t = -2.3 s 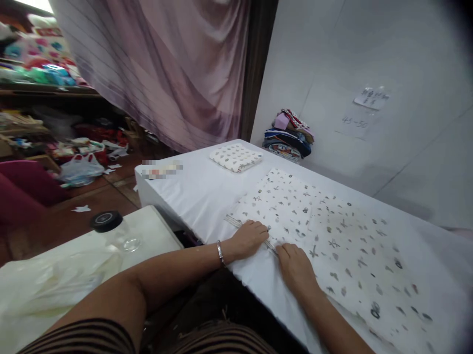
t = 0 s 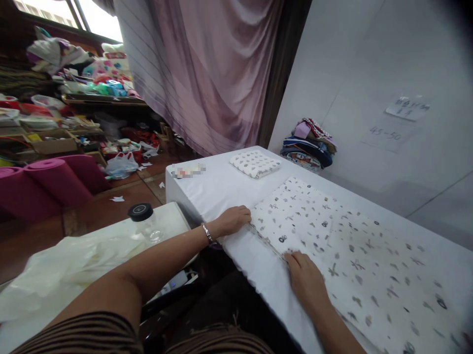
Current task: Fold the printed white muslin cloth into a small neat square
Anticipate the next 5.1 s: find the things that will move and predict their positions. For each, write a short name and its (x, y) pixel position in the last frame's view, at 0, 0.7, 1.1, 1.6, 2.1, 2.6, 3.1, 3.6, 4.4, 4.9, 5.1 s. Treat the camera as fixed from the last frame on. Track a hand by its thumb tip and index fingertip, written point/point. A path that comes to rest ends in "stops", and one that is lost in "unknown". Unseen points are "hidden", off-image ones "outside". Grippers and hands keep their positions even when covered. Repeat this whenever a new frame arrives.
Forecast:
left hand: (247, 220)/(248, 226) (258, 226)/(257, 226) (271, 239)/(270, 241) (282, 248)/(281, 248) (322, 289)/(324, 286) (329, 288)/(332, 296) (332, 288)/(333, 293) (335, 289)/(332, 292) (336, 296)/(332, 299) stops
right hand: (295, 265)/(285, 255) (287, 258)/(283, 256) (297, 264)/(292, 254) (357, 317)/(342, 296) (357, 313)/(345, 300) (357, 314)/(348, 301) (367, 324)/(354, 312) (367, 322)/(354, 310) (365, 320)/(354, 311) (369, 328)/(355, 317) (362, 323)/(352, 313)

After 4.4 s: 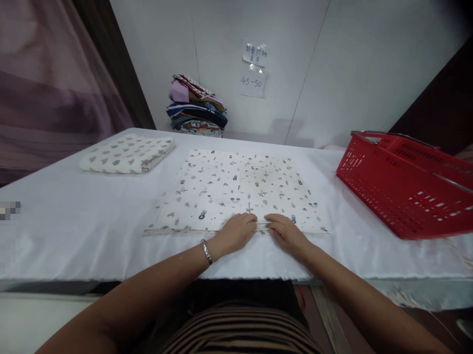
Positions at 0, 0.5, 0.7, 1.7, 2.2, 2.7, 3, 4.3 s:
right hand: (272, 229)/(266, 229) (275, 231)/(267, 231) (271, 232)/(266, 230) (273, 233)/(267, 234) (273, 233)/(268, 234) (292, 233)/(284, 226) (329, 223)/(330, 231) (294, 229)/(287, 219)

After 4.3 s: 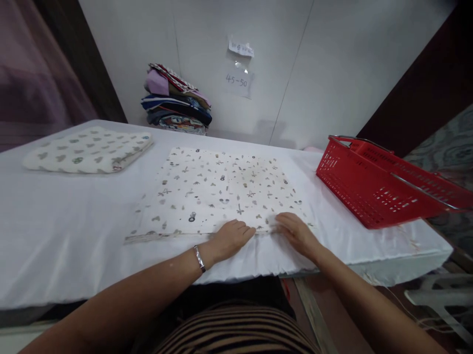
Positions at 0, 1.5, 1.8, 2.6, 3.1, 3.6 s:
left hand: (246, 233)/(249, 235) (131, 227)/(130, 224) (138, 223)/(133, 220) (132, 214)/(130, 220) unknown
right hand: (282, 226)/(275, 218) (234, 254)/(225, 232) (234, 251)/(227, 231) (301, 211)/(303, 214) unknown

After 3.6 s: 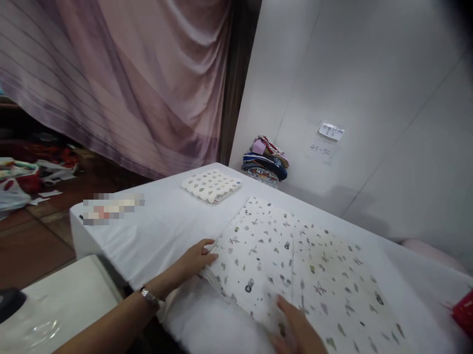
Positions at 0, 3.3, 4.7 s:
printed white muslin cloth: (294, 263) (337, 178) (283, 250)
left hand: (219, 255)/(216, 243) (272, 137)/(273, 134) (219, 248)/(227, 244)
right hand: (263, 328)/(263, 291) (457, 202)/(446, 205) (370, 327)/(354, 308)

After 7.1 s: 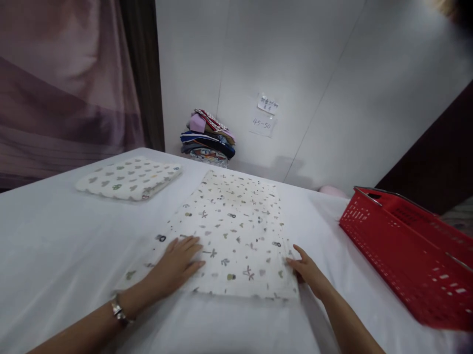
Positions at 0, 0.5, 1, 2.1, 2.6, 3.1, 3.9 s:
printed white muslin cloth: (231, 221) (231, 226) (236, 228) stops
left hand: (202, 263)/(204, 250) (294, 314)/(292, 293) (297, 294)/(294, 293) (295, 291)/(292, 297) (296, 297)/(296, 300) (292, 293)/(296, 295) (297, 303)/(301, 304)
right hand: (287, 256)/(293, 246) (301, 285)/(304, 270) (304, 291)/(305, 270) (307, 298)/(306, 272) (307, 298)/(305, 272) (307, 300)/(305, 273) (310, 292)/(305, 272)

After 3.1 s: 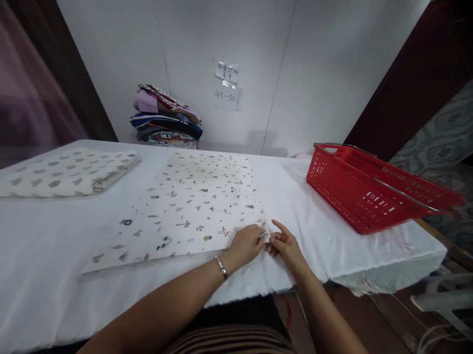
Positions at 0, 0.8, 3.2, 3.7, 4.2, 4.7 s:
left hand: (261, 238)/(264, 239) (264, 243)/(268, 244) (93, 278)/(115, 261) (174, 256)/(178, 258) (176, 252)/(183, 249) (191, 253)/(198, 251)

